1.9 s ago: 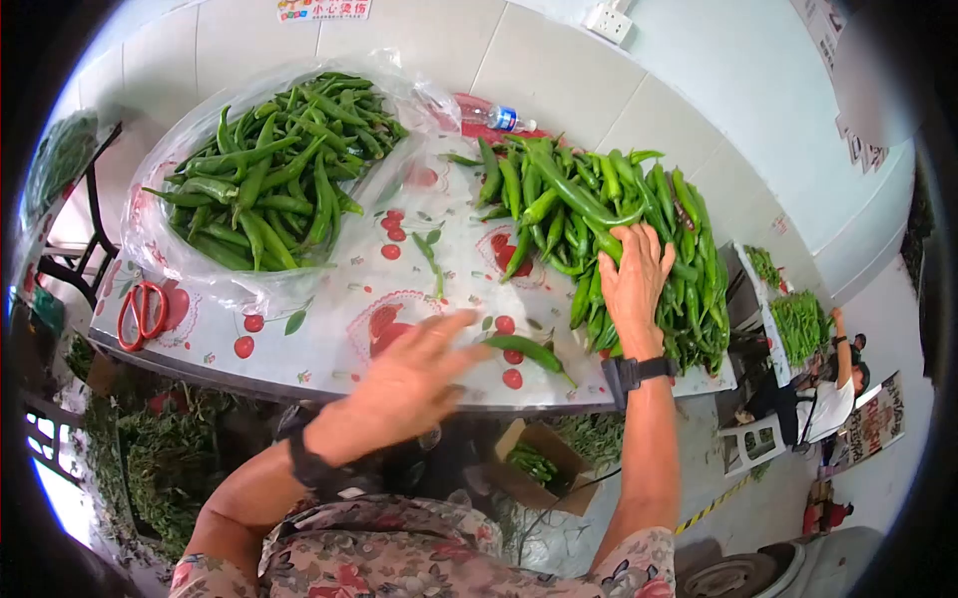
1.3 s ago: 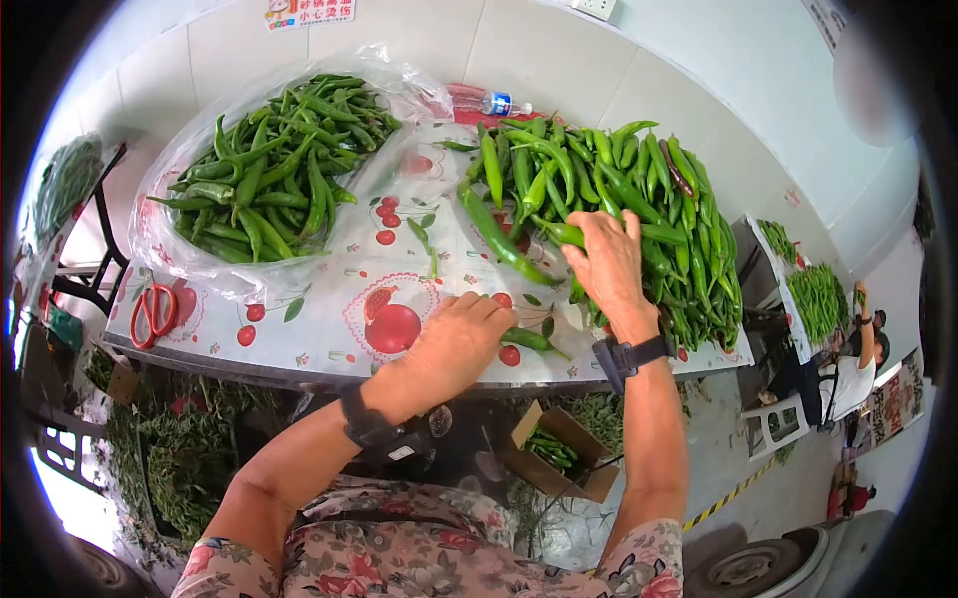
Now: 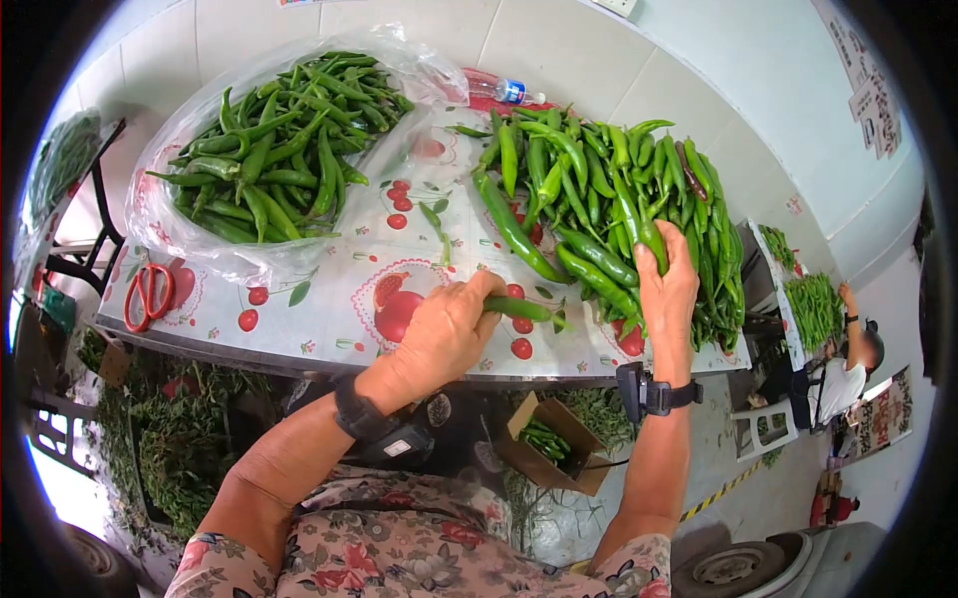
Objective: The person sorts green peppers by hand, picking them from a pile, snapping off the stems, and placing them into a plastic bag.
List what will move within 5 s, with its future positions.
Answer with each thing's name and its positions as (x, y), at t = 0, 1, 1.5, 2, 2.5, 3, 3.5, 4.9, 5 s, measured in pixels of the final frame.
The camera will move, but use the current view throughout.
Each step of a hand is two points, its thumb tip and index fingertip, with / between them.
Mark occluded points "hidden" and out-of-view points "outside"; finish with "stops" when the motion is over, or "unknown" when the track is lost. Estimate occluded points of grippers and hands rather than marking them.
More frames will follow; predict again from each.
small green pepper: (516, 308) (443, 250) (437, 252) (434, 251) (418, 216) hidden hidden hidden hidden
pair of green peppers: (648, 239) (499, 255) (468, 250) (457, 247) (450, 214) hidden hidden hidden hidden
short green pepper: hidden hidden hidden hidden hidden (582, 267) (590, 270) (437, 293) (439, 292)
thick hooked green pepper: (599, 283) (599, 283) (599, 283) (599, 283) (599, 283) hidden hidden (394, 273) (395, 273)
left hand: (490, 314)/(498, 291) (457, 265)/(471, 251) (474, 271)/(483, 268) (468, 269)/(484, 270) (432, 213)/(445, 193) (336, 138)/(359, 150) (402, 239)/(425, 242) (416, 275)/(436, 259) (418, 280)/(436, 259)
right hand: (642, 248)/(657, 225) (498, 268)/(506, 244) (474, 239)/(479, 224) (465, 250)/(477, 202) (548, 264)/(531, 248) (582, 280)/(587, 252) (604, 299)/(621, 261) (528, 271)/(534, 230) (535, 280)/(538, 249)

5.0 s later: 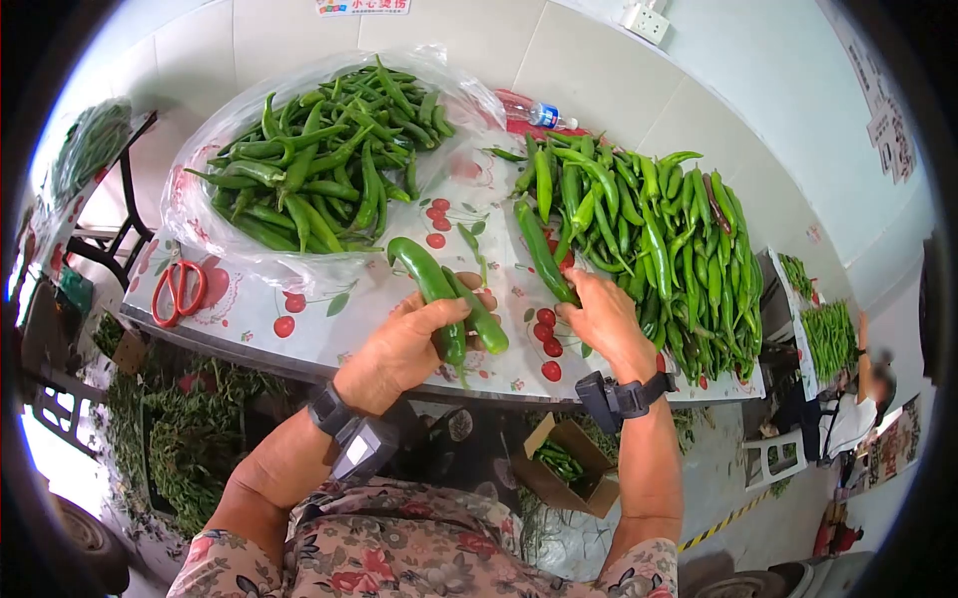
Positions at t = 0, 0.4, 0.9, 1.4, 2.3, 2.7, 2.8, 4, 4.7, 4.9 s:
long green pepper: (543, 256) (542, 227) (474, 117) (393, 116) hidden hidden hidden hidden hidden hidden
short green pepper: (476, 312) (479, 319) (483, 324) (476, 314) (420, 118) (415, 115) hidden hidden hidden hidden
thick hooked green pepper: (436, 292) (436, 289) (440, 288) (432, 286) (407, 116) (390, 122) (406, 134) (418, 123) stops
straight light green pepper: hidden hidden hidden (657, 254) (657, 254) (657, 254) (657, 254) (657, 254) (652, 240) (643, 236)
left hand: (461, 300)/(477, 281) (465, 307)/(482, 286) (467, 312)/(484, 292) (460, 299)/(474, 282) (395, 98)/(421, 108) (370, 133)/(385, 136) (387, 150)/(401, 150) (498, 309)/(514, 313) (501, 324)/(517, 327) (501, 324)/(517, 328)
right hand: (567, 306)/(571, 275) (588, 277)/(577, 276) (519, 172)/(509, 168) (491, 285)/(489, 261) (550, 352)/(547, 341) (546, 358)/(547, 341) (546, 357)/(546, 343) (667, 323)/(673, 306) (656, 286)/(668, 271) (642, 276)/(655, 269)

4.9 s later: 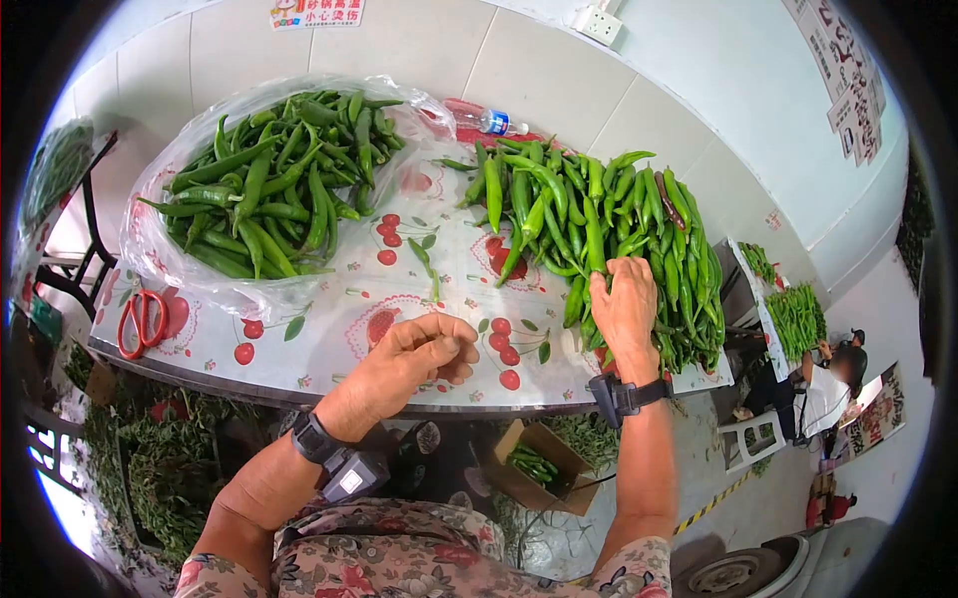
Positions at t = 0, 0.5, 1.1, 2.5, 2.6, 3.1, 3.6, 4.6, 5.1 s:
straight light green pepper: (594, 239) (582, 260) (435, 311) (448, 314) stops
curved reddish-brown pepper: (668, 200) (668, 200) (668, 200) (629, 175) (617, 169) (624, 184) (635, 190) (665, 193) (633, 185)
slim bright green peppers: hidden hidden hidden (642, 173) (631, 164) (640, 184) (648, 190) (681, 204) (652, 197)
large dark green pepper: hidden hidden hidden hidden hidden hidden hidden (644, 214) (610, 209)
left hand: (454, 339)/(470, 342) (453, 339)/(470, 337) (427, 311)/(450, 309) (453, 332)/(468, 325) (452, 330)/(467, 325) (453, 331)/(468, 325) (452, 333)/(468, 325) (451, 331)/(467, 321) (444, 321)/(463, 312)
right hand: (596, 278)/(609, 271) (600, 298)/(606, 305) (548, 308)/(557, 285) (645, 206)/(653, 170) (634, 200)/(641, 164) (626, 211)/(647, 177) (630, 208)/(644, 182) (660, 227)/(680, 202) (632, 237)/(654, 201)

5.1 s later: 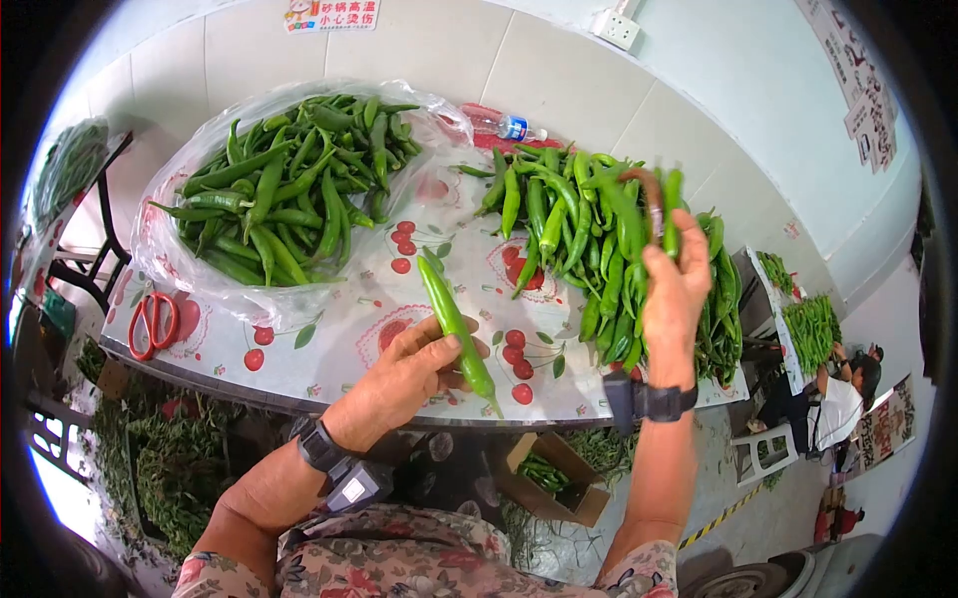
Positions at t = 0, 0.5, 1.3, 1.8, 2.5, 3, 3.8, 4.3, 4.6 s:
straight light green pepper: (455, 326) (409, 310) (404, 315) (369, 316) (343, 310) (407, 273) (367, 149) stops
curved reddish-brown pepper: (653, 197) (463, 301) (481, 281) (389, 98) (326, 200) stops
slim bright green peppers: (672, 209) (489, 290) (496, 295) (397, 137) hidden hidden hidden hidden hidden
large dark green pepper: (629, 221) (451, 314) (446, 333) (410, 335) (387, 317) (451, 291) (390, 157) stops
left hand: (456, 335)/(476, 326) (437, 317)/(454, 297) (440, 333)/(457, 319) (411, 353)/(425, 338) (375, 317)/(401, 297) (388, 324)/(420, 314) (409, 348)/(435, 339) (406, 352)/(430, 346) (410, 352)/(431, 350)
right hand: (651, 251)/(675, 213) (488, 357)/(491, 310) (507, 340)/(509, 289) (421, 117)/(426, 103) (402, 381)/(409, 302) (455, 319)/(441, 283) (392, 194)/(398, 180) (460, 231)/(453, 213) (672, 302)/(664, 286)

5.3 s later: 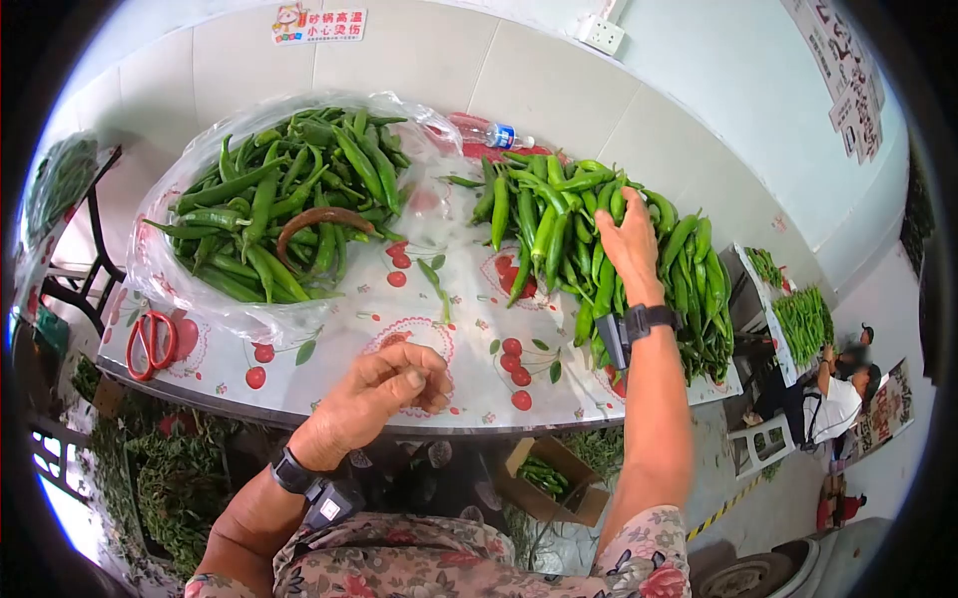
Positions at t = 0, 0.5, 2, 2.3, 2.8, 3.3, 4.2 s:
two curved green peppers: (617, 202) (612, 224) (404, 369) (403, 369) (403, 362) (287, 183) (265, 201)
tapered dark green pepper: (527, 215) (527, 215) (514, 260) (414, 328) (418, 345) (302, 169) hidden
left hand: (420, 370)/(439, 380) (423, 378)/(439, 380) (389, 339)/(416, 320) (391, 341)/(411, 323) (397, 338)/(415, 328) (251, 137)/(286, 132) (200, 196)/(210, 164)
right hand: (602, 212)/(627, 187) (612, 237)/(622, 212) (520, 302)/(516, 283) (435, 390)/(436, 364) (466, 395)/(463, 360) (476, 393)/(472, 374) (477, 393)/(474, 374)

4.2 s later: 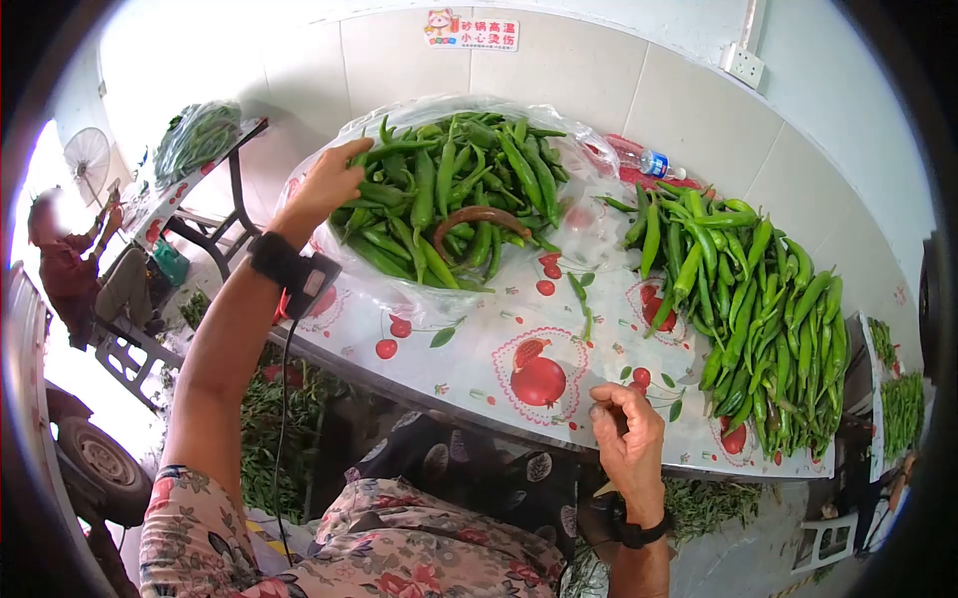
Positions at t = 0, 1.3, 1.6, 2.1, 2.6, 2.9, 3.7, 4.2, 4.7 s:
curved green pepper: hidden hidden hidden hidden hidden hidden (703, 244) (703, 244) (685, 219)
left hand: (359, 173)/(370, 146) (369, 156)/(379, 127) (380, 154)/(377, 125) (399, 164)/(394, 145) (394, 157)/(404, 130) (390, 201)/(387, 186) (574, 406)/(586, 384) (576, 415)/(589, 397) (579, 404)/(588, 391)
right hand: (598, 413)/(600, 394) (599, 415)/(601, 397) (599, 414)/(601, 396) (599, 412)/(601, 392) (600, 411)/(604, 396) (603, 410)/(604, 395) (599, 409)/(604, 392) (728, 283)/(739, 248) (695, 248)/(717, 209)

